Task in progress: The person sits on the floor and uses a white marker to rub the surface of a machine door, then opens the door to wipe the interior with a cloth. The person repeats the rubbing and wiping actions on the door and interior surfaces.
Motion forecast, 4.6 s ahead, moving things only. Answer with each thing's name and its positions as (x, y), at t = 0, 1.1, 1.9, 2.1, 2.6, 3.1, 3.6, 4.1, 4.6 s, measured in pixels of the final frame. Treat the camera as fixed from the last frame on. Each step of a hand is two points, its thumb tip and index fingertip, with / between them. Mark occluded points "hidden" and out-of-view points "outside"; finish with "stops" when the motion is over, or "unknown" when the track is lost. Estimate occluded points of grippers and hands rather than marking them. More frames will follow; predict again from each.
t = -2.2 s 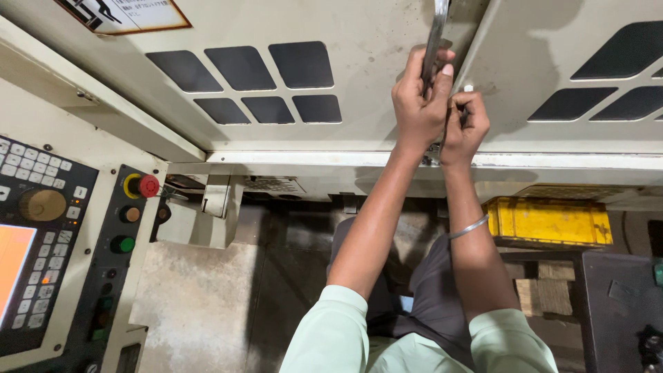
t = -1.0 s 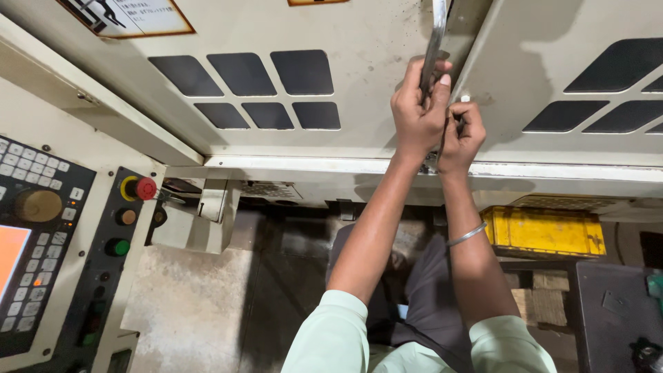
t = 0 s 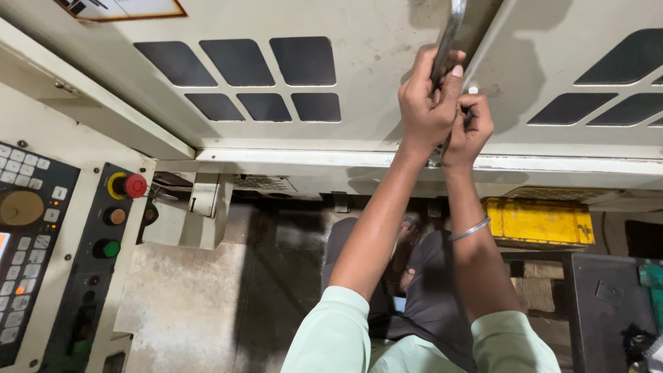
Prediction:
left sliding machine door with windows and warning label: (276, 73) (275, 73) (273, 73) (273, 72) (271, 71) (267, 71) (264, 71) (258, 75) (277, 78)
right sliding machine door with windows: (576, 78) (566, 77) (571, 78) (571, 79) (574, 78) (572, 80) (563, 84) (577, 93) (440, 70)
left hand: (457, 67)/(455, 54) (457, 66)/(454, 55) (454, 65)/(453, 52) (455, 65)/(452, 52) (455, 66)/(453, 53) (454, 66)/(453, 53) (449, 66)/(447, 53) (445, 71)/(441, 58) (523, 131)/(495, 102)
right hand: (457, 101)/(457, 109) (456, 100)/(456, 108) (457, 103)/(455, 107) (456, 102)/(454, 107) (456, 103)/(455, 108) (455, 104)/(454, 109) (451, 104)/(450, 107) (446, 111)/(445, 102) (608, 270)/(635, 259)

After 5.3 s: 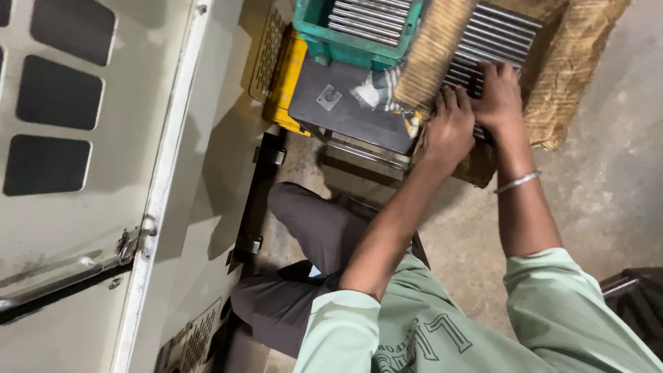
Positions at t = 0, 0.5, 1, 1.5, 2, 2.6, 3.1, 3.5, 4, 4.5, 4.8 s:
left sliding machine door with windows and warning label: (57, 337) (57, 337) (57, 337) (57, 337) (57, 337) (57, 337) outside outside outside outside outside
right sliding machine door with windows: (83, 145) (83, 145) (83, 145) (83, 145) (83, 145) (83, 145) outside outside (157, 87) hidden hidden
short steel rod: hidden hidden hidden (224, 245) outside outside outside outside outside outside outside
short steel rod: hidden (468, 45) (528, 26) (324, 190) (167, 319) (116, 333) (135, 341) (133, 238) (171, 280) (201, 312) (1, 338)
left hand: (463, 122)/(459, 88) (462, 103)/(459, 96) (455, 101)/(456, 95) (254, 249)/(228, 237) outside outside outside outside outside outside (121, 372)/outside
right hand: (462, 97)/(482, 67) (464, 62)/(482, 47) (521, 30)/(531, 24) (322, 182)/(305, 158) (146, 318)/(140, 307) (144, 362)/(97, 310) (121, 331)/(75, 358) (139, 236)/(96, 243) (189, 54)/(204, 40) (193, 300)/(166, 285) outside/(0, 342)

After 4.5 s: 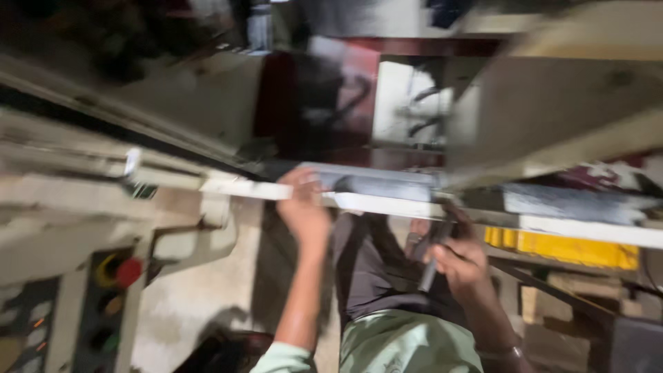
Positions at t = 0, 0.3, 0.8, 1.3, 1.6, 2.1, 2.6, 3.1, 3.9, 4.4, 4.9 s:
short steel rod: (281, 187) (310, 182) (301, 185) (301, 180) (300, 176) (303, 176) (324, 179) (554, 258) outside (622, 81) (578, 174)
short steel rod: (435, 257) (374, 55) (343, 31) (314, 9) outside outside (411, 109) (568, 265) (624, 226) (647, 195) hidden
left hand: (299, 183)/(303, 174) (342, 171)/(337, 157) (342, 165)/(335, 160) (340, 169)/(331, 153) (342, 164)/(335, 156) (340, 159)/(333, 153) (381, 163)/(349, 143) (601, 245)/(606, 228) outside (618, 90)/(602, 86) (570, 165)/(564, 161)
right hand: (448, 248)/(459, 219) (361, 44)/(365, 52) unknown

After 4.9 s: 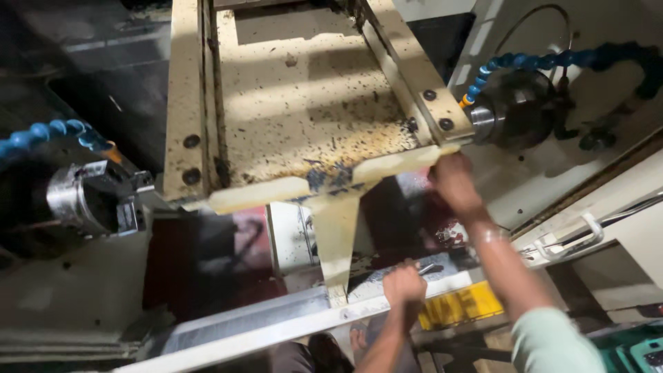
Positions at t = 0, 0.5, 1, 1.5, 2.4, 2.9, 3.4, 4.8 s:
short steel rod: (423, 270) (412, 256) (411, 257) (416, 260) (428, 286) (441, 295) (440, 294) outside
left hand: (413, 267)/(410, 265) (403, 253)/(400, 256) (403, 257)/(402, 261) (409, 266)/(405, 261) (422, 289)/(417, 289) (436, 290)/(428, 298) (434, 289)/(430, 291) outside
right hand: (433, 162)/(452, 128) (418, 119)/(417, 90) (421, 135)/(417, 111) (423, 137)/(418, 117) (463, 147)/(453, 124) (472, 161)/(462, 133) (448, 239)/(457, 196) unknown

